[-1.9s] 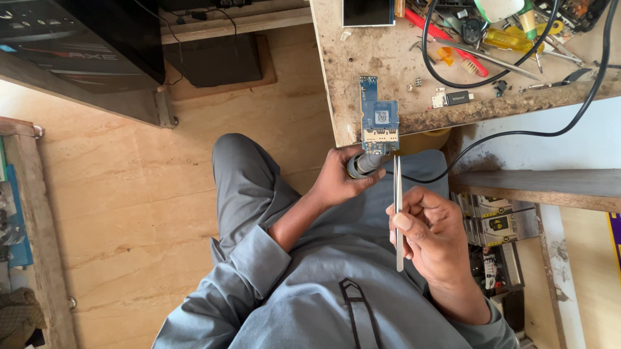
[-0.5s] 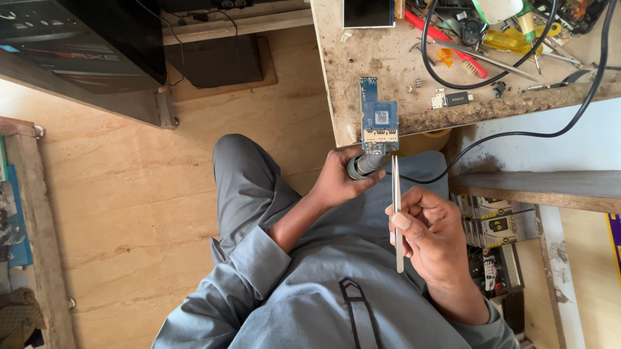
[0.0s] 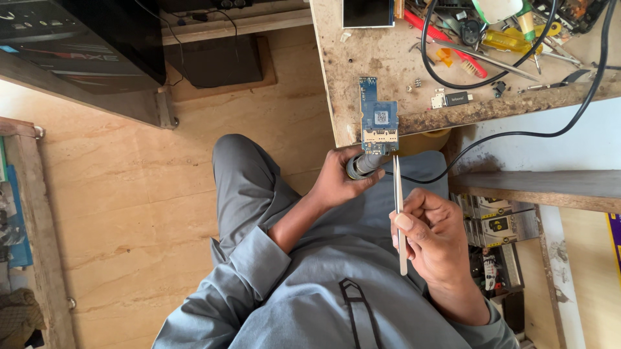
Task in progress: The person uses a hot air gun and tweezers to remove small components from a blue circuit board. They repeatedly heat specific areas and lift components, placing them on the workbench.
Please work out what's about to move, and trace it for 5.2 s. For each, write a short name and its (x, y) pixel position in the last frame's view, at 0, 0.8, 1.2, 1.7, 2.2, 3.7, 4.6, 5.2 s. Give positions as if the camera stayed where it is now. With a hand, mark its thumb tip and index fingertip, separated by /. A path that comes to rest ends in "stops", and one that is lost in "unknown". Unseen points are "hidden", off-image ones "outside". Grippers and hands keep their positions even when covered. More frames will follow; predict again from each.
right hand: (403, 217)/(402, 220) (404, 217)/(403, 219) (402, 217)/(401, 219) (402, 215)/(402, 219) (400, 215)/(398, 218) (393, 208)/(395, 212) stops

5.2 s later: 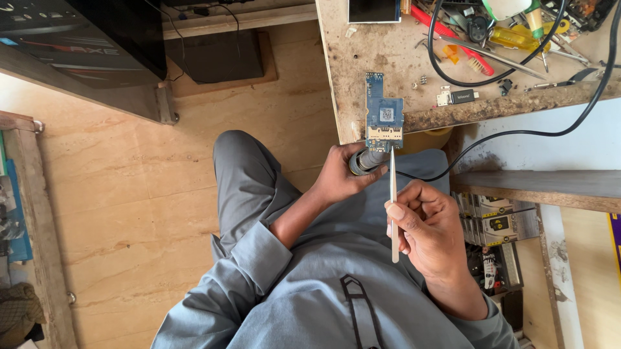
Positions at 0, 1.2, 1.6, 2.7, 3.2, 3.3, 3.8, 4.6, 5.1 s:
metal tweezers: (394, 205) (398, 208) (411, 216) (406, 213) (405, 214) (405, 214) (399, 210) (397, 207) (396, 207)
right hand: (396, 205)/(397, 209) (401, 210)/(399, 213) (414, 219)/(412, 221) (412, 216)/(408, 218) (411, 217)/(407, 219) (410, 216)/(407, 219) (403, 213)/(400, 216) (400, 209)/(399, 213) (398, 208)/(397, 212)

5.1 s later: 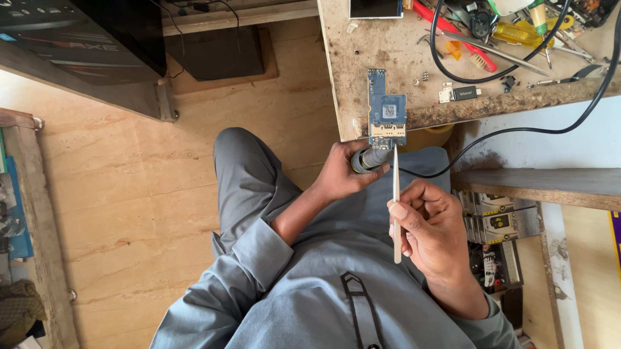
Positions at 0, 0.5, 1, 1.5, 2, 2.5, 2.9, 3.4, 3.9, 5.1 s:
grey hot air gun: (370, 160) (370, 160) (355, 176) (339, 186) (339, 183) (342, 183) (340, 183) (330, 189) (328, 189) (336, 182)
metal tweezers: (397, 204) (398, 203) (457, 176) (442, 148) (441, 149) (449, 156) (456, 172) (484, 174) (511, 182) (444, 190)
small black component: (394, 142) (396, 142) (467, 112) (439, 85) (427, 89) (430, 95) (424, 99) stops
left hand: (385, 169)/(382, 155) (385, 171)/(378, 158) (375, 183)/(364, 176) (363, 190)/(350, 189) (363, 189)/(349, 187) (364, 190)/(351, 187) (364, 191)/(350, 188) (359, 194)/(344, 192) (357, 194)/(343, 193) (362, 189)/(348, 188)
right hand: (399, 205)/(398, 210) (401, 206)/(400, 210) (456, 180)/(457, 187) (442, 146)/(444, 154) (446, 145)/(439, 152) (459, 150)/(445, 158) (468, 172)/(450, 173) (485, 181)/(494, 160) (506, 188)/(515, 181) (437, 197)/(439, 189)

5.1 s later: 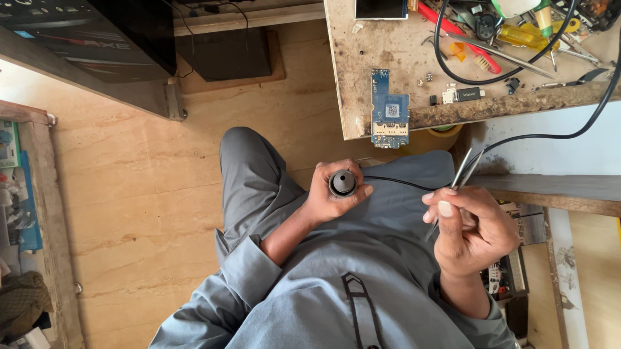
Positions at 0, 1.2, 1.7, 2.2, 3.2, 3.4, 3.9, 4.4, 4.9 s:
metal tweezers: (452, 192) (445, 185) (424, 197) (401, 206) (408, 202) (410, 203) (409, 204) (417, 208) (504, 202)
right hand: (445, 199)/(447, 191) (449, 192)/(450, 177) (430, 199)/(422, 196) (404, 205)/(399, 209) (408, 200)/(408, 204) (409, 201)/(410, 207) (412, 202)/(408, 208) (415, 211)/(413, 208) (518, 206)/(528, 191)

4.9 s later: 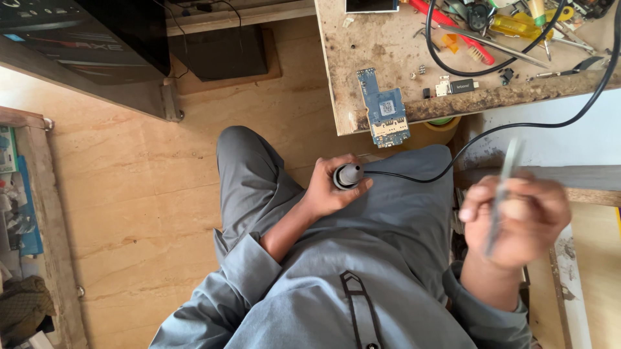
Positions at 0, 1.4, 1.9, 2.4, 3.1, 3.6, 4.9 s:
grey hot air gun: (348, 175) (366, 158) stops
metal tweezers: (502, 196) (473, 122) (480, 127) stops
left hand: (369, 184)/(357, 181) (380, 170)/(375, 159) stops
right hand: (515, 200)/(525, 185) (455, 132)/(456, 117) (454, 137)/(456, 126) (452, 135)/(456, 126) stops

